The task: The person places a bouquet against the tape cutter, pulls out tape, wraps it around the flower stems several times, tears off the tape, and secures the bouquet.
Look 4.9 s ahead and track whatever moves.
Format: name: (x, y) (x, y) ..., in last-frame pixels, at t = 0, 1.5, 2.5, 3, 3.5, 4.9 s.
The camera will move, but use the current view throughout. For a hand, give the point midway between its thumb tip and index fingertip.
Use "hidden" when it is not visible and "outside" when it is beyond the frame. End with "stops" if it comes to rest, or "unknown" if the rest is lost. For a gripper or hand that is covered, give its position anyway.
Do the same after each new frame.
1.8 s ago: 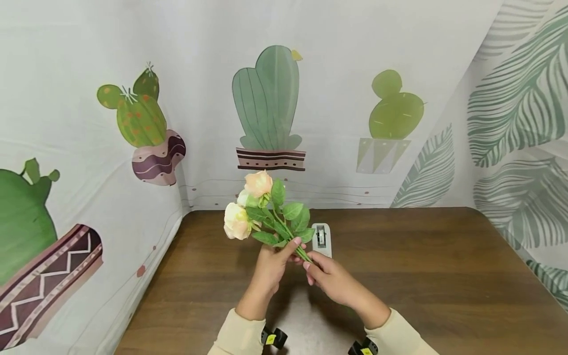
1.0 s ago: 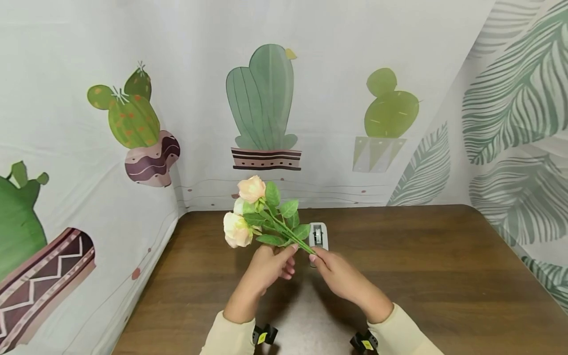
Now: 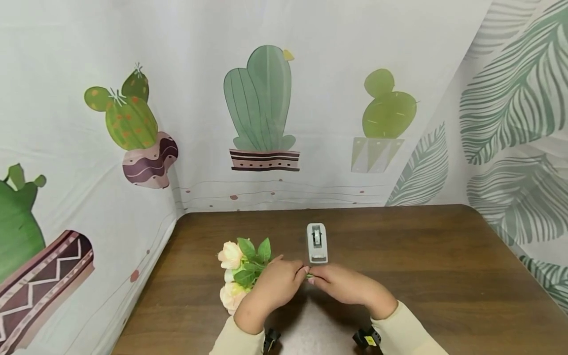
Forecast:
right hand: (300, 278) (317, 276) (318, 253) (315, 252) stops

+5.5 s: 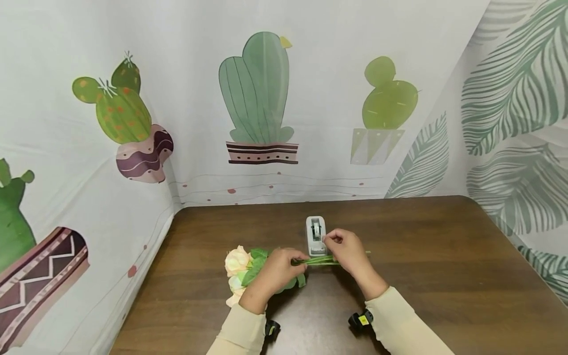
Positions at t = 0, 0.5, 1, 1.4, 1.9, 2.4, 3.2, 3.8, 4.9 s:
bouquet of peach and white roses: (258, 266) (264, 261) (266, 259) (267, 259) (267, 259) (267, 259) (267, 259) (268, 262) (266, 266)
right hand: (317, 239) (318, 242) (317, 244) (318, 245) (316, 251) (315, 255) (315, 262) (316, 262) (315, 267)

